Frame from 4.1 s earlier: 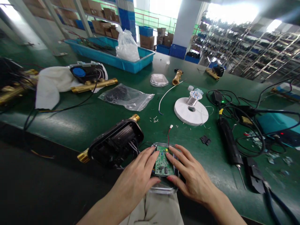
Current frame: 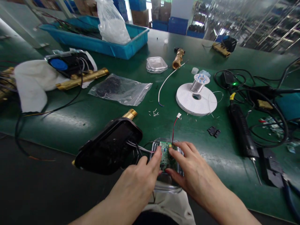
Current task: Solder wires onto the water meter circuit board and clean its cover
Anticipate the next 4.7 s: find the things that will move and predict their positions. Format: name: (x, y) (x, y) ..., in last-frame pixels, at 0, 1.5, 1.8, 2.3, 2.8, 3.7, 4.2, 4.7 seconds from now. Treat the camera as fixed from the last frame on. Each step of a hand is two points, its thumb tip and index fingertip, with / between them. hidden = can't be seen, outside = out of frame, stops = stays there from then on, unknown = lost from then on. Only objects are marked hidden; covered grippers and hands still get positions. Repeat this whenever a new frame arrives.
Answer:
clear plastic cover with green circuit board: (167, 163) (167, 164) (167, 163) (167, 161) (166, 160) (165, 169) stops
black electric screwdriver: (242, 131) (244, 129) (245, 131) (280, 84) (198, 74) (275, 147) (278, 174) (277, 176)
left hand: (152, 167)/(162, 157) (146, 173)/(165, 161) (150, 172)/(166, 160) (154, 175)/(163, 159) (155, 177)/(161, 159) (159, 181)/(163, 162) (163, 185)/(163, 162) (159, 181)/(163, 162)
right hand: (172, 167)/(168, 152) (236, 126)/(241, 122) (242, 125)/(248, 126) outside/(293, 47) (183, 64)/(195, 52) outside outside outside

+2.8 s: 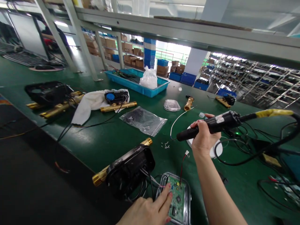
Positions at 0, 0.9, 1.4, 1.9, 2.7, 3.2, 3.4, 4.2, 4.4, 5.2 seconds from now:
clear plastic cover with green circuit board: (175, 200) (175, 208) (176, 209) (176, 210) (175, 209) (176, 209) (176, 209) (176, 208) stops
black electric screwdriver: (208, 126) (269, 197) outside outside outside outside (273, 224) (262, 187) (253, 179) (226, 152)
left hand: (162, 219)/(170, 197) (169, 222)/(174, 199) outside/(174, 200) (169, 222)/(174, 200) (169, 220)/(174, 200) outside/(173, 199) (170, 222)/(173, 199) (169, 221)/(173, 198) stops
right hand: (199, 121)/(207, 116) (281, 183)/(274, 169) outside/(281, 201) outside/(278, 204) outside/(277, 200) outside/(275, 199) outside/(271, 198) (253, 181)/(261, 164) (233, 172)/(244, 158) (192, 154)/(198, 147)

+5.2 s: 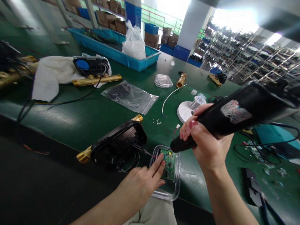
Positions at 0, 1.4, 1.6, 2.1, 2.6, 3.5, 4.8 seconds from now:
black electric screwdriver: (223, 119) (214, 104) (214, 107) (236, 128) (263, 179) (257, 177) outside
right hand: (188, 122)/(195, 114) (202, 96)/(213, 89) (206, 98)/(215, 93) (228, 118)/(237, 110) (269, 171)/(267, 155) (256, 166)/(257, 152) (223, 196)/(245, 190)

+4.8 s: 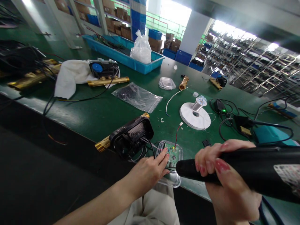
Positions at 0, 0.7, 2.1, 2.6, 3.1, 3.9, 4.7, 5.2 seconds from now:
clear plastic cover with green circuit board: (170, 162) (166, 162) (180, 166) (170, 149) (170, 150) (169, 152) (166, 145) (164, 145)
black electric screwdriver: (241, 169) hidden hidden outside outside (237, 154) (255, 161) (255, 161)
left hand: (166, 172)/(169, 158) (163, 167)/(171, 158) (169, 174)/(168, 176) (158, 147)/(149, 149) (158, 146)/(151, 147) (157, 148)/(150, 152) (151, 142)/(145, 146) (150, 146)/(144, 150)
right hand: (215, 158)/(229, 152) (170, 165)/(176, 146) unknown

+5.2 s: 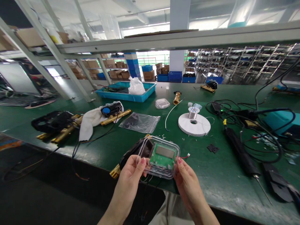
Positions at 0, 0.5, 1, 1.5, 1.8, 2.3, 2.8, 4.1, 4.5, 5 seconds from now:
clear plastic cover with green circuit board: (159, 157) (159, 160) (160, 159) (158, 161) (174, 173) (177, 173) (175, 175) (173, 172) stops
black electric screwdriver: (241, 151) (241, 151) (241, 151) (241, 151) (241, 151) (237, 145) (246, 144) (188, 127) (170, 122) (177, 122)
left hand: (145, 159)/(144, 165) (148, 164)/(144, 170) (150, 166)/(144, 171) (148, 167)/(145, 167) (160, 194)/(165, 187) (174, 199)/(175, 182) (179, 200)/(178, 171) (182, 198)/(176, 170) stops
right hand: (179, 159)/(171, 158) (175, 158)/(173, 160) (178, 152)/(174, 163) (177, 152)/(175, 165) (189, 149)/(177, 153) (227, 143)/(231, 137) (245, 131)/(238, 128) (186, 124)/(191, 119) (168, 125)/(173, 120) (173, 123)/(178, 120)

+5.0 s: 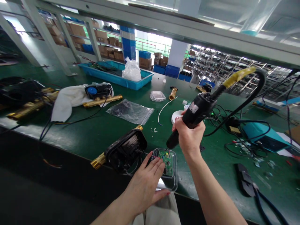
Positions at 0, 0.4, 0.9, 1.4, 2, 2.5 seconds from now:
black electric screwdriver: (190, 119) (220, 124) (228, 154) (209, 158) (199, 157) (192, 155)
left hand: (172, 193)/(168, 167) (163, 165)/(165, 159) (162, 187)/(166, 169) (162, 182)/(165, 169) stops
right hand: (175, 118)/(181, 117) (200, 119)/(206, 115) (197, 146)/(204, 137) (184, 150)/(191, 140) (180, 151)/(187, 141) (174, 147)/(180, 144)

